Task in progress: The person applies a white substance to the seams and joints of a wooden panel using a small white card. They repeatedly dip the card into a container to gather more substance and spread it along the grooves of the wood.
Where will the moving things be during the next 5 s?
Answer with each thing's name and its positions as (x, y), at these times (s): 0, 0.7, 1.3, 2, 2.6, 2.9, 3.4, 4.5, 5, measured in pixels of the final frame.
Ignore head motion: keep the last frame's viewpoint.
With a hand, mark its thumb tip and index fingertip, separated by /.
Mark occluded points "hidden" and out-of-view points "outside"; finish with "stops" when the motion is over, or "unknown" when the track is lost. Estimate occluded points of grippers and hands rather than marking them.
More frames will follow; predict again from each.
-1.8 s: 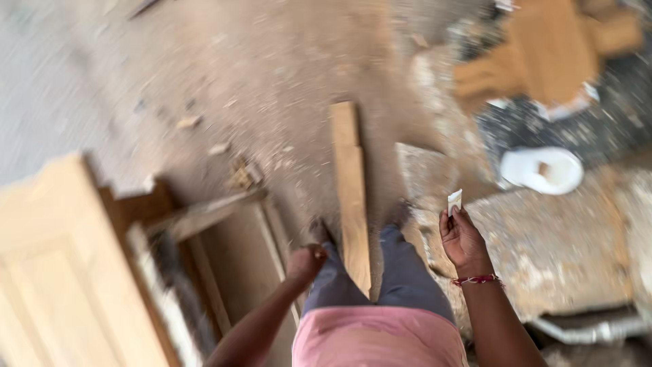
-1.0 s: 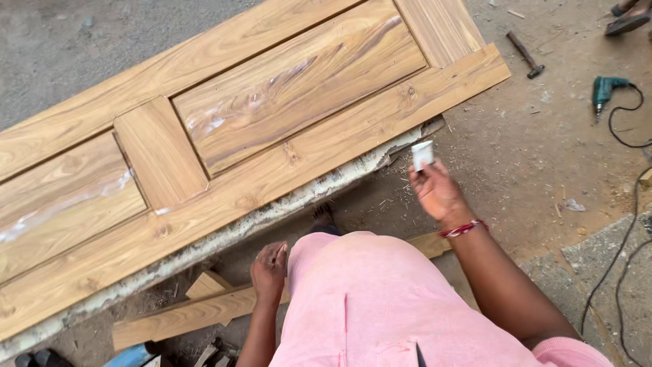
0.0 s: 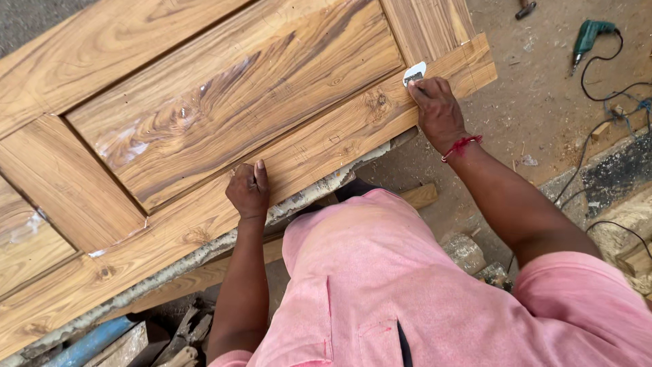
small white card: (415, 74) (433, 63) (464, 55) (408, 76) (424, 103) (383, 107) (404, 80) (440, 120) (395, 102)
left hand: (259, 160)/(256, 177) (261, 155)/(257, 169) (265, 170)/(259, 186) (264, 160)/(258, 176) (266, 161)/(258, 174) (263, 171)/(257, 181) (223, 188)/(222, 205) (220, 193)/(218, 201) (217, 191)/(218, 202)
right hand: (422, 99)/(410, 86) (443, 77)/(431, 67) (475, 73)/(466, 64) (416, 82)/(410, 75) (422, 105)/(420, 99) (401, 114)/(390, 105) (411, 90)/(408, 83) (439, 125)/(442, 111) (414, 102)/(405, 94)

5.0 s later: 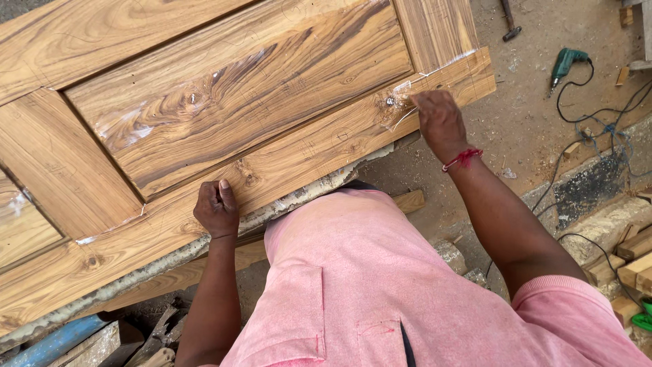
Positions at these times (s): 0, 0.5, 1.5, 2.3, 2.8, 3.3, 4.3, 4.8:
small white card: (403, 99) (456, 86) (553, 137) outside outside outside outside outside
left hand: (223, 177)/(222, 189) (225, 178)/(222, 188) (375, 150)/(369, 141) (516, 62)/(503, 70) (478, 104)/(484, 103) (470, 108)/(457, 110) (455, 117)/(448, 135) (453, 117)/(450, 135)
right hand: (421, 100)/(414, 92) (456, 87)/(456, 80) (556, 147)/(549, 140) outside outside outside outside outside

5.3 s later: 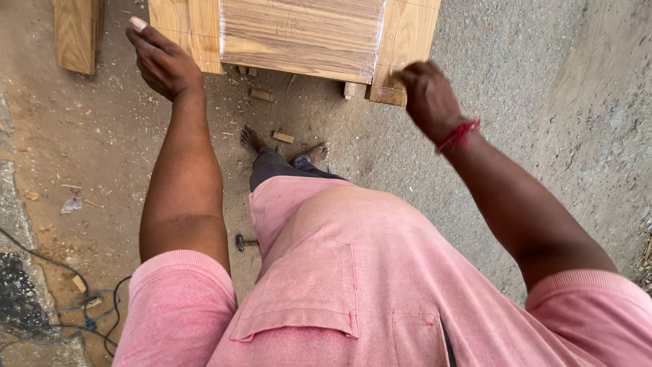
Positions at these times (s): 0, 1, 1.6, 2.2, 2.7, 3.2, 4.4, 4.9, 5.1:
small white card: (396, 75) (415, 60) (459, 58) outside outside outside outside outside outside
left hand: (143, 24)/(127, 22) (137, 23)/(134, 25) (242, 143)/(242, 155) (306, 60)/(302, 69) outside outside outside outside outside
right hand: (409, 71)/(397, 71) (433, 61)/(419, 52) (470, 63)/(462, 55) unknown

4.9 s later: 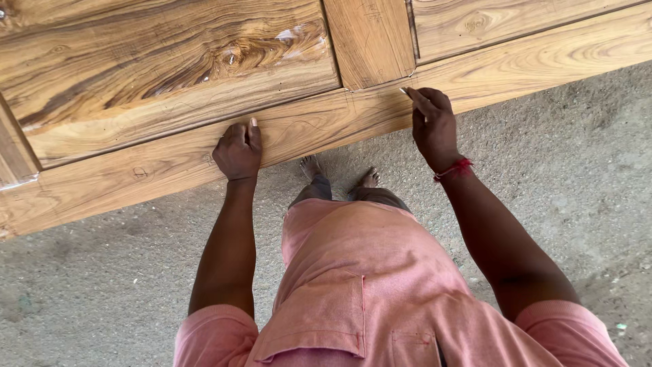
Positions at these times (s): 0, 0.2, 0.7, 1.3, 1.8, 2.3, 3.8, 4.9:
small white card: (405, 92) (381, 81) (372, 94) (407, 82) (318, 141) (462, 164) (437, 3) outside
left hand: (250, 120)/(245, 137) (252, 121)/(246, 137) (249, 121)/(245, 136) (248, 122)/(245, 135) (248, 125)/(245, 137) (252, 140)/(248, 145) (302, 90)/(298, 99) (305, 86)/(297, 92)
right hand: (416, 105)/(410, 87) (395, 113)/(380, 89) (392, 99)/(377, 90) (414, 82)/(410, 77) (325, 141)/(324, 142) (461, 160)/(458, 159) (452, 14)/(439, 1) outside

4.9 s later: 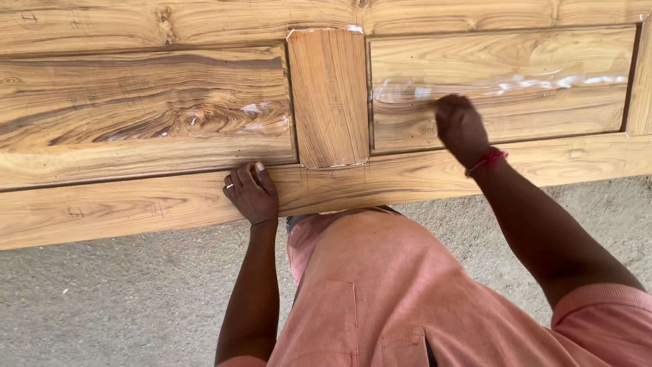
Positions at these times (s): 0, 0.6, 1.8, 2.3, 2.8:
small white card: (432, 103) (446, 90) hidden (324, 201) (396, 217)
left hand: (259, 163)/(252, 165) (260, 166)/(250, 163) (244, 172)/(239, 170) unknown
right hand: (442, 106)/(436, 102) (444, 97)/(437, 90) (473, 77)/(473, 71) (318, 190)/(310, 181) (399, 225)/(394, 213)

